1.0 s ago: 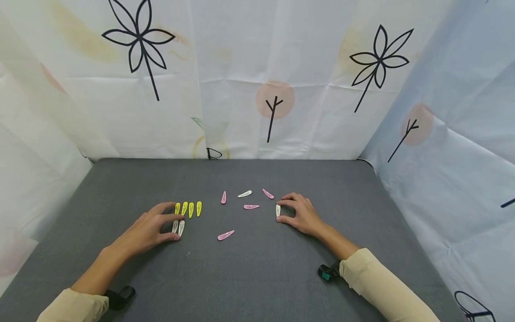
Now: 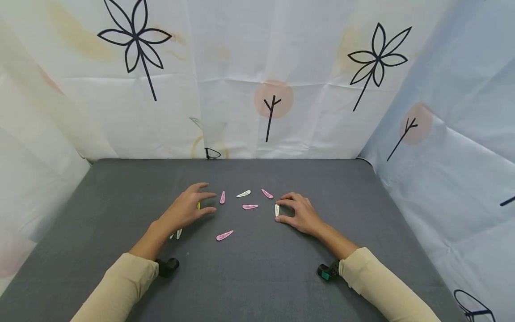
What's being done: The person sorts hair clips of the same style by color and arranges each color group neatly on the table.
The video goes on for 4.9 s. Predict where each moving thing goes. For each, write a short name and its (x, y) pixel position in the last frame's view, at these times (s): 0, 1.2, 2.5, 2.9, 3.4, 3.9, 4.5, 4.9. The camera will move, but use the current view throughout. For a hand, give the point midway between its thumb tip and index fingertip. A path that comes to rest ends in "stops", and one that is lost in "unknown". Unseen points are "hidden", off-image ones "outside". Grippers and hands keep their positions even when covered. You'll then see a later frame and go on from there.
white hair clip: (244, 193) (244, 194) (233, 196) (210, 205) (193, 220) (188, 227) stops
white hair clip: (277, 210) (277, 210) (277, 210) (277, 210) (277, 210) (277, 210) (276, 210) (245, 216)
left hand: (213, 205) (242, 196) (232, 199) (209, 208) (192, 223) (187, 230) stops
right hand: (275, 213) (275, 213) (275, 212) (274, 213) (274, 213) (274, 213) (272, 212) (242, 219)

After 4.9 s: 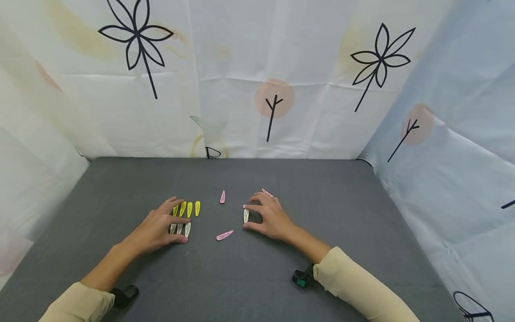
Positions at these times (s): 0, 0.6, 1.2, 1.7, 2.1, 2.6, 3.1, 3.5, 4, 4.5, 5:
white hair clip: (246, 216) (199, 227) stops
left hand: (186, 233) (185, 233) (185, 233) (185, 232) (185, 233) (185, 233) (185, 233) (185, 233) (185, 233) (186, 232) (198, 232)
right hand: (243, 219) (195, 231) (190, 231) (193, 230) (229, 212) (269, 193) (271, 191) (268, 189) (265, 194) stops

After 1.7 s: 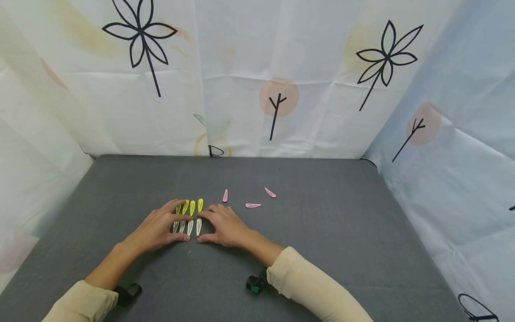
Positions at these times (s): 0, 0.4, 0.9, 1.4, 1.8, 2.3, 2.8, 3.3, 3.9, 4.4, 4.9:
left hand: (188, 231) (188, 231) (188, 231) (188, 231) (188, 231) (188, 231) (189, 231) (201, 231) (221, 226) (228, 230) (228, 237)
right hand: (196, 229) (232, 211) (272, 192) (274, 190) (271, 188) (268, 193) stops

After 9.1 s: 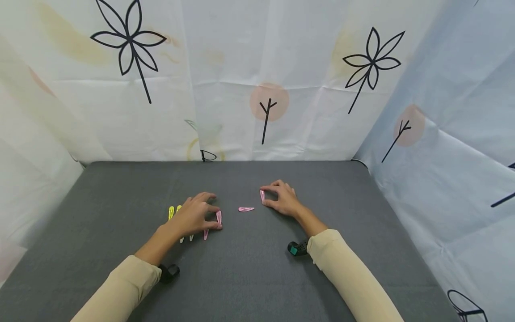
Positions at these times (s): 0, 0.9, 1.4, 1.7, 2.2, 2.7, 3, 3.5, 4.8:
pink hair clip: (262, 196) (262, 195) (263, 195) (262, 195) (262, 195) (262, 196) (263, 196) (262, 195) (234, 225)
pink hair clip: (219, 217) (215, 228) hidden hidden hidden (215, 231) stops
pink hair clip: (246, 209) (246, 209) (246, 209) (246, 209) (246, 209) (247, 210) (246, 211) (224, 225) (222, 228)
left hand: (218, 220) (219, 226) (241, 222) (242, 217) (246, 212) (248, 212) (246, 213) (225, 227) (222, 230)
right hand: (261, 196) (261, 196) (261, 196) (261, 196) (261, 196) (261, 196) (261, 196) (261, 196) (230, 227)

